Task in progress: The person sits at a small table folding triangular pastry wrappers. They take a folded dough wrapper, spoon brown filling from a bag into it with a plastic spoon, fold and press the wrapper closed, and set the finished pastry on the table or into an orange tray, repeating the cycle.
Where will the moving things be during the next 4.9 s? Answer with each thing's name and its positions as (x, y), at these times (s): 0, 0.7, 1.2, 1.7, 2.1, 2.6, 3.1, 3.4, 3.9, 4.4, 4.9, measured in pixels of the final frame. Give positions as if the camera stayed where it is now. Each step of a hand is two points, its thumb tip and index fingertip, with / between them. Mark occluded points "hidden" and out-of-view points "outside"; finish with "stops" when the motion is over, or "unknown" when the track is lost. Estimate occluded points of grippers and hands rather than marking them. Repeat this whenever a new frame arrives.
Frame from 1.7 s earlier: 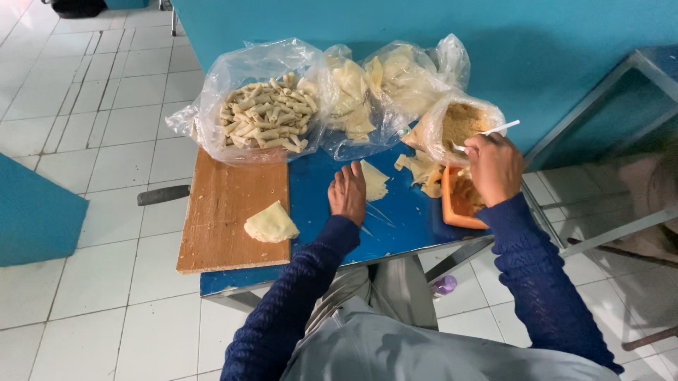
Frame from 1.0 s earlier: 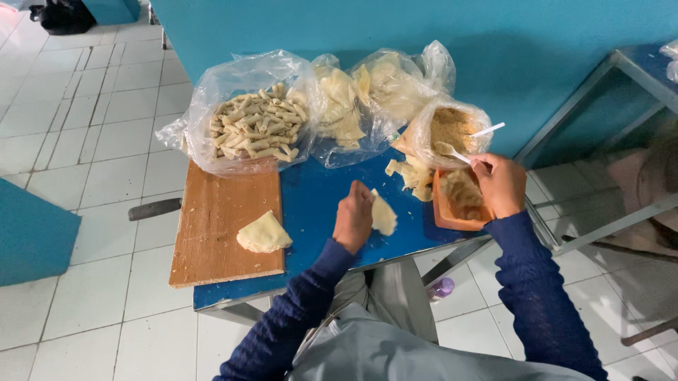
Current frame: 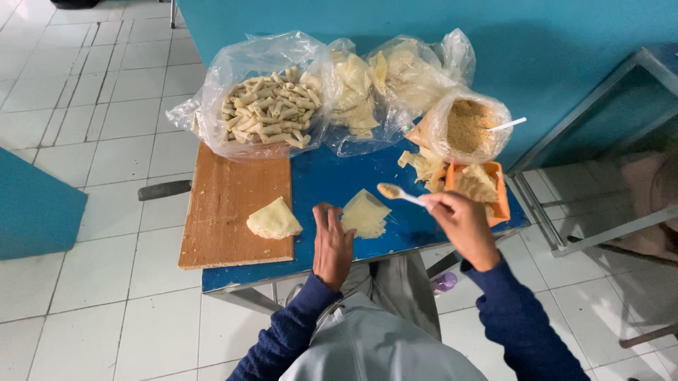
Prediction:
white plastic spoon: (406, 196) (379, 232) (398, 207) (462, 146) (469, 156) stops
left hand: (352, 231)/(340, 209) (347, 233)/(342, 228) (351, 227)/(349, 225) (358, 237)/(355, 220) (352, 237)/(354, 221) (352, 233)/(353, 224) (356, 236)/(355, 222) (351, 223)/(355, 219) (355, 233)/(356, 221) (358, 222)/(359, 217) (359, 220)/(357, 216)
right hand: (428, 205)/(424, 198) (406, 244)/(397, 230) (426, 223)/(420, 212) (463, 163)/(462, 149) (385, 235)/(389, 228) (384, 228)/(379, 224) (370, 230)/(368, 221) (369, 222)/(365, 218) stops

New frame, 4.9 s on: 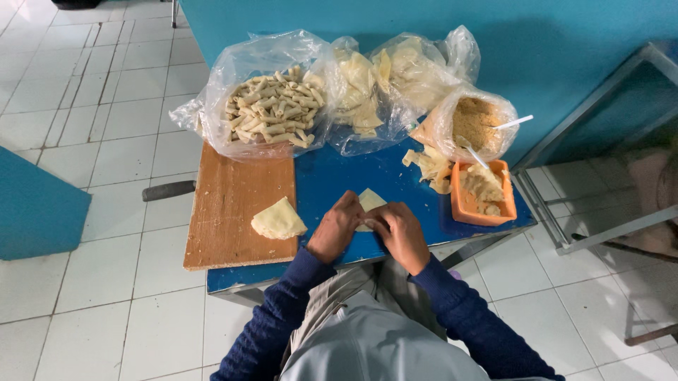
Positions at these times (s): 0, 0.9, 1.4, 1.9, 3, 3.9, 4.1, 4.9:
white plastic spoon: (475, 153) (475, 153) (475, 153) (475, 154) (478, 145) (383, 215) (381, 220) (481, 135)
pale pastry wrapper: (367, 214) (369, 203) (362, 172) hidden hidden hidden hidden hidden
left hand: (363, 219)/(361, 215) (367, 250)/(367, 223) (370, 249)/(371, 223) (370, 249)/(374, 224) (367, 247)/(370, 224) (347, 223)/(341, 224) (348, 224)/(345, 223) (347, 225)/(349, 212)
right hand: (369, 222)/(369, 216) (386, 209)/(364, 184) (354, 166)/(351, 149) (480, 143)/(490, 137) (492, 150)/(486, 142) (409, 225)/(396, 213) (410, 232)/(396, 218) (491, 148)/(488, 135)

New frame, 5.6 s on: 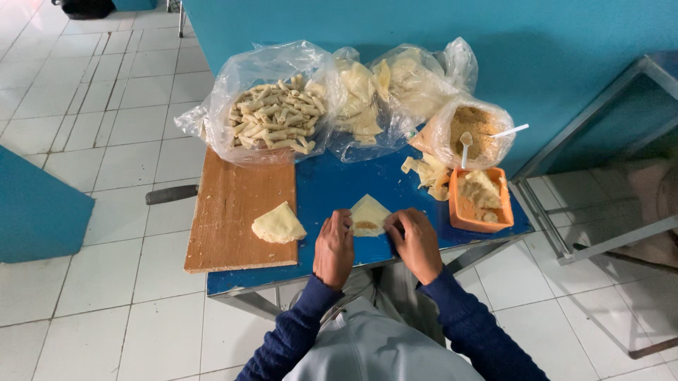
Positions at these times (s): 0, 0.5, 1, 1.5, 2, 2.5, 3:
left hand: (350, 231)/(348, 216) (350, 230)/(346, 211) (353, 226)/(350, 210) (365, 241)/(358, 219) (355, 219)/(358, 216) (361, 223)/(361, 218) (364, 215)/(360, 214)
right hand: (389, 226)/(392, 222) (387, 226)/(374, 214) (385, 224)/(373, 209) (381, 230)/(378, 223) (376, 216)/(375, 212) (369, 224)/(372, 218) (371, 219)/(372, 213)

